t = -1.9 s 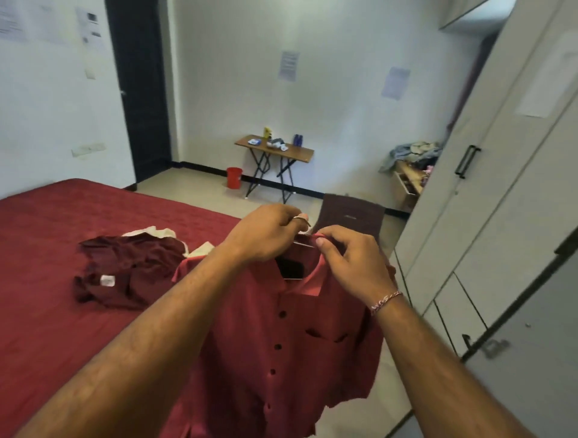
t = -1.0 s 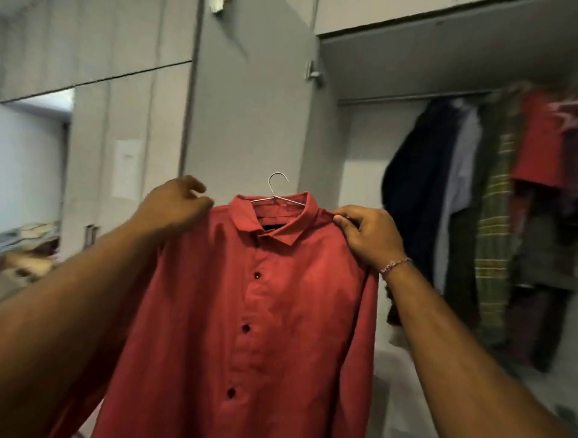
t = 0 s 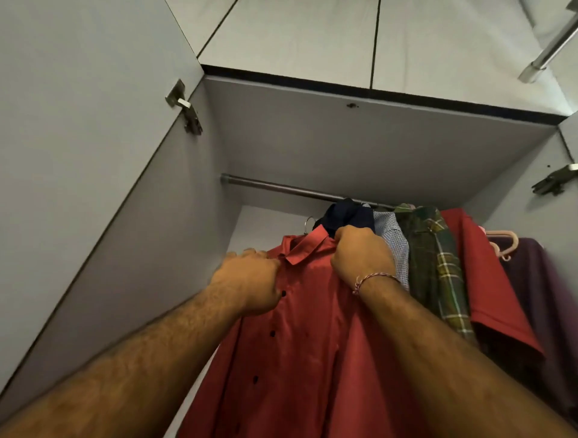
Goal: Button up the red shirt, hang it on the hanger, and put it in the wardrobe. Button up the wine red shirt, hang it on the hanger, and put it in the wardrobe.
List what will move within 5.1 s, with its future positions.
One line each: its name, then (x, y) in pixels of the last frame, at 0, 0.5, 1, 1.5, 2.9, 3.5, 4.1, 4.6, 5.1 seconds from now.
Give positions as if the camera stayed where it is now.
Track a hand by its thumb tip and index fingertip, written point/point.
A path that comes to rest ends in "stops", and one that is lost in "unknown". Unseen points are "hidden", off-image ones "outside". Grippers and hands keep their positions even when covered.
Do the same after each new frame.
red button-up shirt: (303, 348) (300, 297) (312, 299) (311, 326) hidden hidden hidden hidden hidden
thin wire hanger: (307, 228) (301, 211) (310, 206) hidden hidden hidden hidden hidden hidden
left hand: (280, 286)/(276, 270) (280, 259)/(278, 253) (289, 262)/(288, 252) (223, 401)/(229, 347) unknown
right hand: (346, 248)/(338, 246) (326, 205)/(330, 205) (339, 211)/(341, 212) (259, 370)/(263, 324) unknown

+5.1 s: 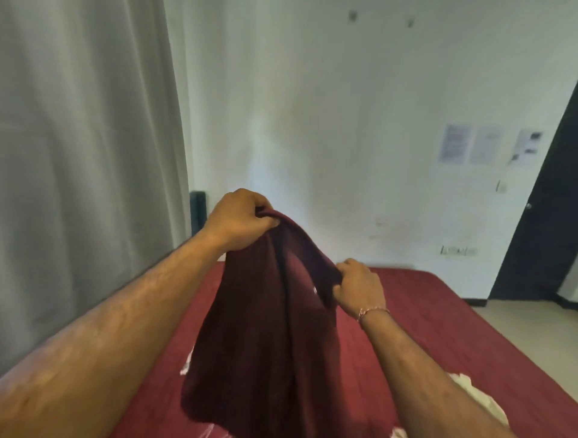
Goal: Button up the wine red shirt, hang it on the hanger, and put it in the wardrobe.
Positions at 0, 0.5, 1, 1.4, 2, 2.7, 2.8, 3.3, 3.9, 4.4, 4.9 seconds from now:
wine red shirt: (271, 330) (233, 320) (250, 372) (274, 437) outside outside outside outside outside stops
left hand: (276, 219)/(274, 219) (186, 196)/(187, 194) (171, 227)/(157, 233) (224, 284)/(226, 293) (226, 333)/(225, 342) (238, 424)/(240, 424) outside outside outside outside outside
right hand: (339, 287)/(337, 281) (334, 247)/(338, 248) (368, 285)/(370, 293) (372, 298)/(376, 309) (312, 365)/(303, 356) outside outside outside outside outside outside

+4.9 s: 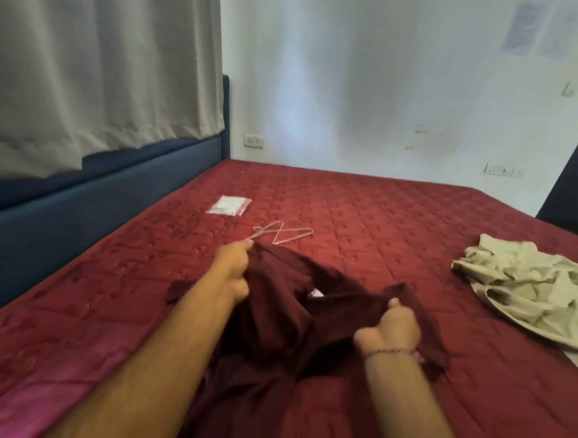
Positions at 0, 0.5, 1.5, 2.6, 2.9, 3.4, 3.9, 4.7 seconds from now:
wine red shirt: (294, 325) (294, 309) (291, 319) (292, 322) (292, 322) (292, 318) (290, 322) (286, 324)
left hand: (256, 242)/(266, 244) (264, 271)/(264, 274) (284, 329)/(283, 332) (285, 331)/(283, 331) (284, 330)/(283, 332) (282, 327)/(286, 331) (281, 325)/(289, 325) (277, 328)/(285, 326)
right hand: (387, 286)/(378, 297) (310, 281)/(311, 285) (290, 333)/(295, 328) (293, 334)/(297, 338) (291, 336)/(293, 334) (291, 336)/(290, 329) (291, 338)/(289, 330) (287, 340)/(289, 330)

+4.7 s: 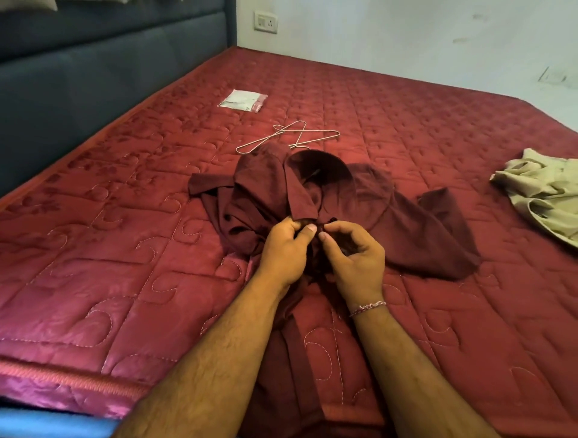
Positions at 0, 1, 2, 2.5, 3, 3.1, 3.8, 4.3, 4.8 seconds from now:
wine red shirt: (323, 221) (322, 224) (327, 233) (322, 230) (326, 229) (325, 227) (330, 230) (337, 236) (330, 243)
left hand: (314, 224)/(320, 224) (312, 230)/(309, 241) (317, 250)/(310, 256) (305, 250)/(305, 258) (309, 223)/(305, 247) (314, 224)/(308, 246) (292, 199)/(292, 219) (322, 259)/(307, 263) (310, 267)/(294, 278)
right hand: (324, 236)/(327, 227) (323, 240)/(329, 234) (316, 257)/(321, 257) (312, 256)/(314, 250) (318, 252)/(320, 242) (313, 257)/(327, 222) (347, 239)/(351, 233) (338, 265)/(364, 250) (331, 283)/(358, 269)

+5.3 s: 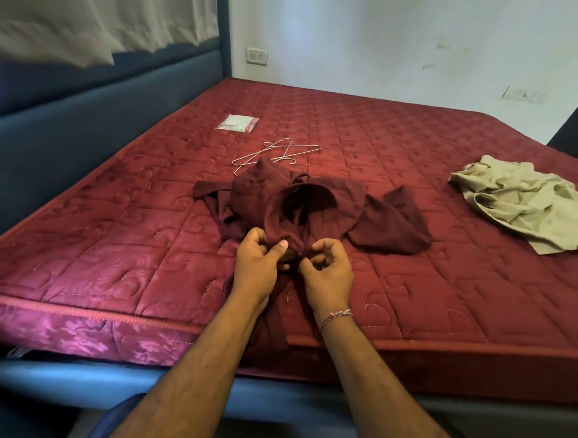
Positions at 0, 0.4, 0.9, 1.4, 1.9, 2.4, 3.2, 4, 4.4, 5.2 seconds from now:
wine red shirt: (303, 221) (292, 221) (286, 146) (302, 217) (297, 220) (302, 218) (294, 216) (289, 219) stops
left hand: (283, 244)/(279, 243) (221, 153)/(211, 124) outside (290, 228)/(296, 205) (266, 246)/(270, 240) (248, 224)/(251, 217) (274, 234)/(272, 219) (280, 243)/(282, 244) (280, 246)/(286, 248) (277, 247)/(283, 251)
right hand: (301, 260)/(311, 250) (359, 193)/(369, 191) (436, 41)/(416, 26) (337, 236)/(347, 228) (345, 240)/(348, 238) (344, 237)/(348, 235) (294, 235)/(297, 237) (288, 245)/(289, 243) (294, 248)/(286, 241) (287, 248)/(285, 246)

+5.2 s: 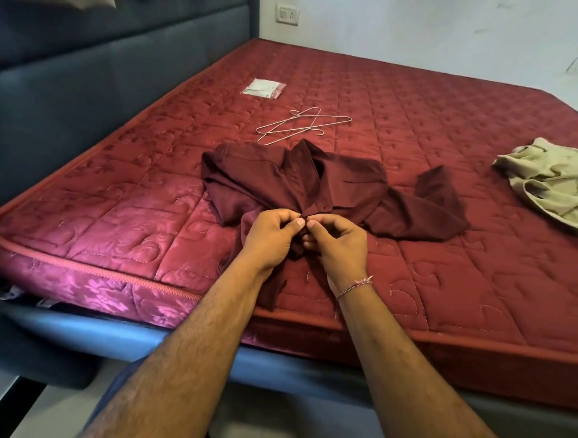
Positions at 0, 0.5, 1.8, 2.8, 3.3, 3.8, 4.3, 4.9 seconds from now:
wine red shirt: (312, 194) (319, 194) (352, 171) (339, 227) (334, 243) (332, 249) stops
left hand: (299, 222)/(306, 227) (303, 211)/(303, 207) (326, 14)/(336, 7) (366, 156)/(369, 121) (349, 167)/(340, 166) (346, 182)/(343, 176) (348, 194)/(349, 188) (334, 177)/(329, 171)
right hand: (310, 224)/(308, 222) (308, 227)/(311, 217) (430, 48)/(429, 59) (381, 150)/(379, 138) (370, 168)/(373, 155) (363, 185)/(373, 178) (370, 190)/(387, 193) (372, 186)/(381, 183)

